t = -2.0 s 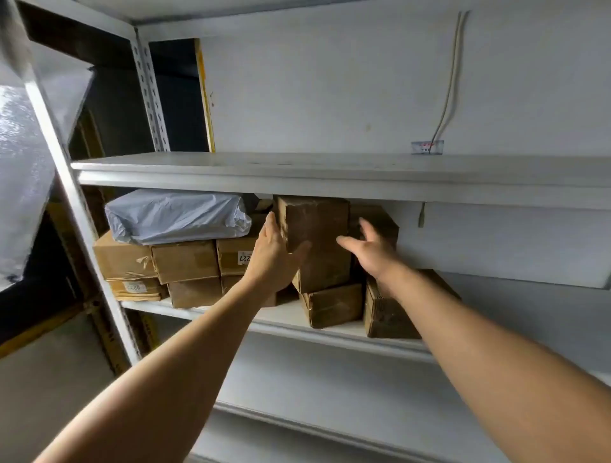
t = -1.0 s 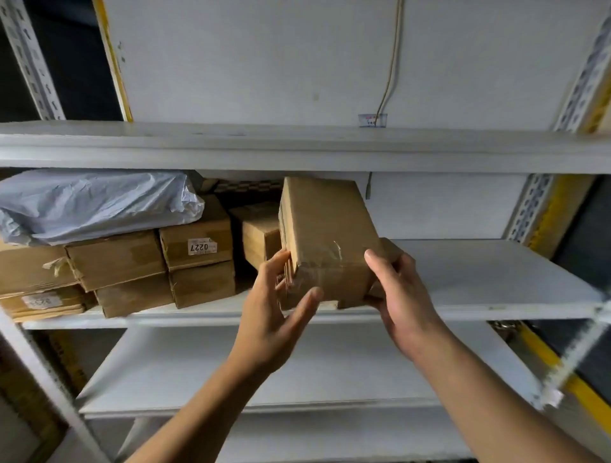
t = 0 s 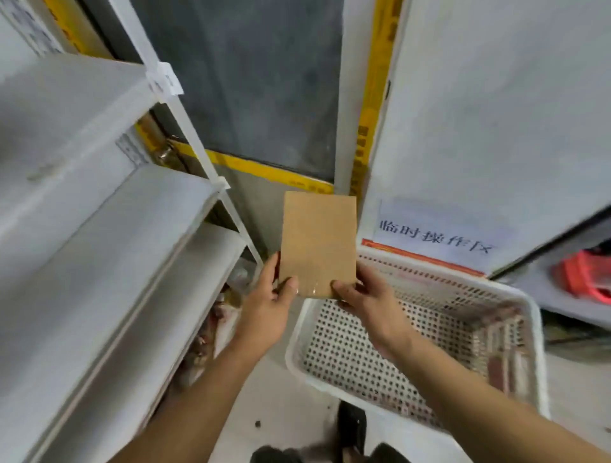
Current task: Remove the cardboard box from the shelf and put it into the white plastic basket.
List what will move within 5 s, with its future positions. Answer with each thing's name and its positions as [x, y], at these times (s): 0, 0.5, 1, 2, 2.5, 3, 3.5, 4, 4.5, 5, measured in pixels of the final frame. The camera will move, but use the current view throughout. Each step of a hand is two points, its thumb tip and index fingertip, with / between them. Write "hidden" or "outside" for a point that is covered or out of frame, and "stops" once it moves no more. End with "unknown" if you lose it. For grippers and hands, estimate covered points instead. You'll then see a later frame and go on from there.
small brown cardboard box: [319, 244] [358, 302] [350, 302] [342, 302] stops
brown cardboard box with tape patch: outside outside outside outside outside outside outside outside outside [195, 214]
left hand: [295, 278]/[282, 251] [337, 310]/[332, 293] [331, 311]/[323, 313] [329, 294]/[328, 291] [147, 319]/[133, 304] unknown
right hand: [338, 283]/[338, 261] [364, 323]/[372, 314] [354, 325]/[361, 314] [354, 296]/[354, 287] [195, 291]/[187, 270] outside unknown

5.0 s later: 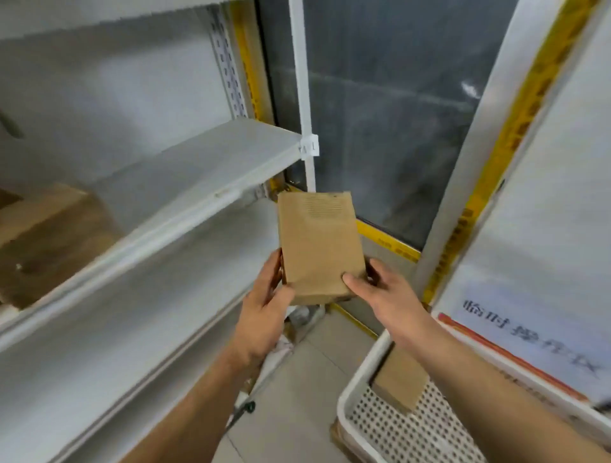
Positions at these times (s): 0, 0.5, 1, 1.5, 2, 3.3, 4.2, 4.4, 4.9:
brown cardboard box with tape patch: [320, 246] [448, 372] [461, 413] [445, 405] stops
taped brown cardboard box: [52, 243] [52, 243] [52, 243] [52, 243] [52, 243] [52, 243] [56, 180] [99, 187] [265, 212]
left hand: [293, 287]/[288, 248] [416, 378]/[414, 348] [431, 416]/[434, 395] [417, 400]/[423, 390] [424, 388]/[422, 381] [38, 302]/[17, 289] [45, 229]/[13, 209] [12, 196]/[12, 190] [232, 213]/[240, 200]
right hand: [345, 275]/[347, 262] [450, 411]/[468, 396] [466, 443]/[485, 438] [449, 433]/[467, 426] [447, 407]/[457, 403] [121, 263]/[120, 239] [79, 163]/[120, 138] [124, 164]/[157, 134] [282, 215]/[319, 196]

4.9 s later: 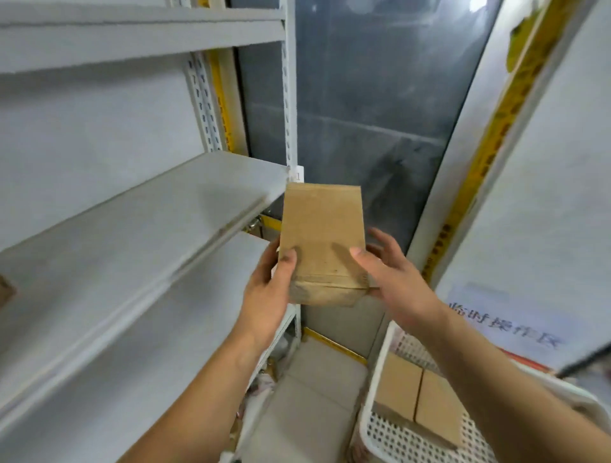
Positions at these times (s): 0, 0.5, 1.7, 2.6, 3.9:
taped brown cardboard box: [324, 243] [498, 351] [497, 426] [500, 422] [500, 422]
left hand: [293, 247]/[293, 234] [473, 356]/[462, 340] [474, 434]/[467, 420] [450, 378]/[445, 375] outside
right hand: [351, 245]/[364, 225] [522, 384]/[518, 357] [515, 453]/[520, 442] [481, 394]/[478, 384] outside

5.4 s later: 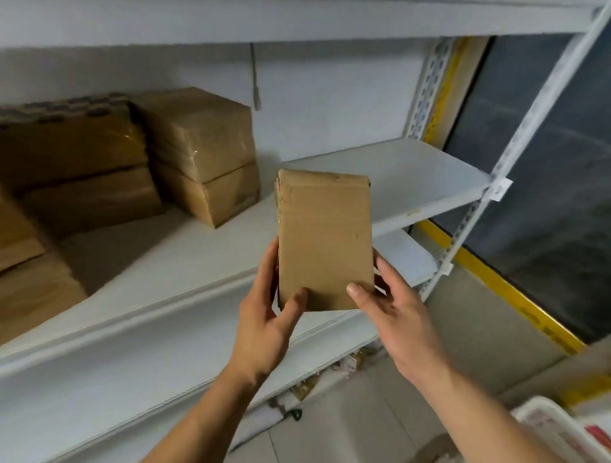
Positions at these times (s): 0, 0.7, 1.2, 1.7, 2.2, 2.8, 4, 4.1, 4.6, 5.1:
worn brown cardboard box with taped sides: [325, 241] outside outside outside outside outside hidden hidden hidden hidden
plain brown cardboard box: [196, 132] [196, 132] [196, 132] [196, 132] [196, 132] [196, 132] [196, 132] [196, 132] [196, 132] [210, 129]
left hand: [307, 286]/[280, 238] outside outside outside outside outside [486, 328]/[470, 305] [450, 320]/[432, 294] [254, 255]/[225, 228] [216, 151]/[180, 138]
right hand: [351, 285]/[366, 244] outside outside outside outside outside [551, 347]/[534, 320] [513, 326]/[495, 298] [308, 247]/[300, 217] [237, 142]/[261, 115]

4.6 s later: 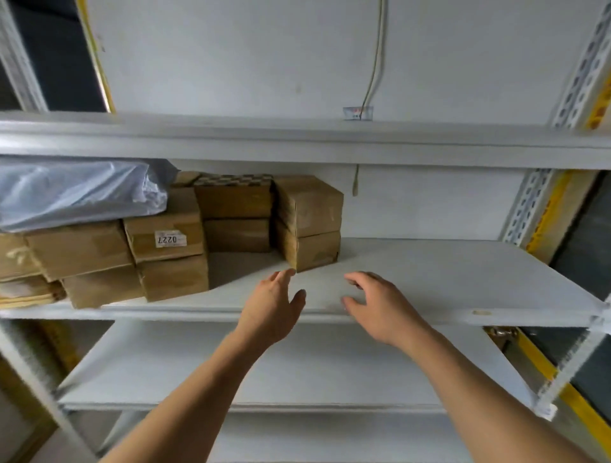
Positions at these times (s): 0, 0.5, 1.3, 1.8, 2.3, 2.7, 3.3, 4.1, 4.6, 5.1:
plain brown cardboard box: [308, 204] [309, 201] [339, 207] [450, 263] outside outside outside outside outside outside
left hand: [305, 287]/[294, 264] [305, 216]/[287, 205] [322, 211]/[312, 209] [412, 280]/[411, 256] outside outside outside outside outside [416, 372]/[402, 342]
right hand: [344, 294]/[347, 272] [320, 213]/[343, 199] [357, 210]/[365, 223] [459, 292]/[481, 278] outside outside outside outside outside [448, 392]/[449, 365]

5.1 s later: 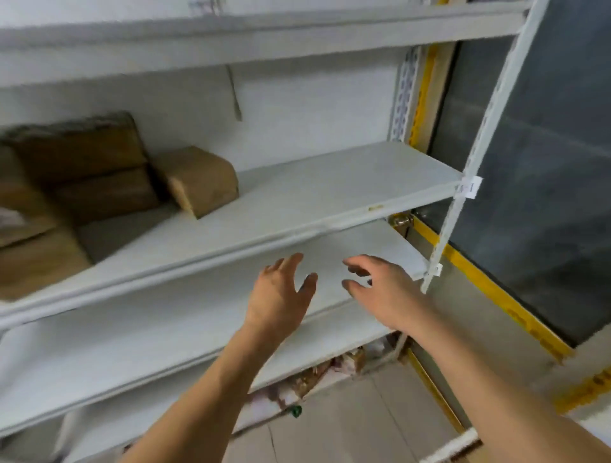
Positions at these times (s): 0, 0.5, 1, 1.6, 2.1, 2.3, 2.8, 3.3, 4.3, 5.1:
brown cardboard box with clear tape on end: [197, 179] [197, 179] [187, 175] [195, 179] [236, 168] [282, 176] [465, 246] outside outside outside
left hand: [315, 273]/[301, 251] [173, 203]/[157, 193] [168, 164]/[152, 179] [177, 172]/[179, 176] [208, 187]/[200, 163] [246, 184]/[246, 147] [440, 267]/[437, 219] outside/[600, 392] outside outside
right hand: [344, 279]/[343, 257] [207, 210]/[213, 191] [197, 155]/[211, 157] [201, 164]/[212, 168] [237, 195]/[248, 180] [280, 212]/[286, 196] [474, 298]/[518, 257] outside outside outside

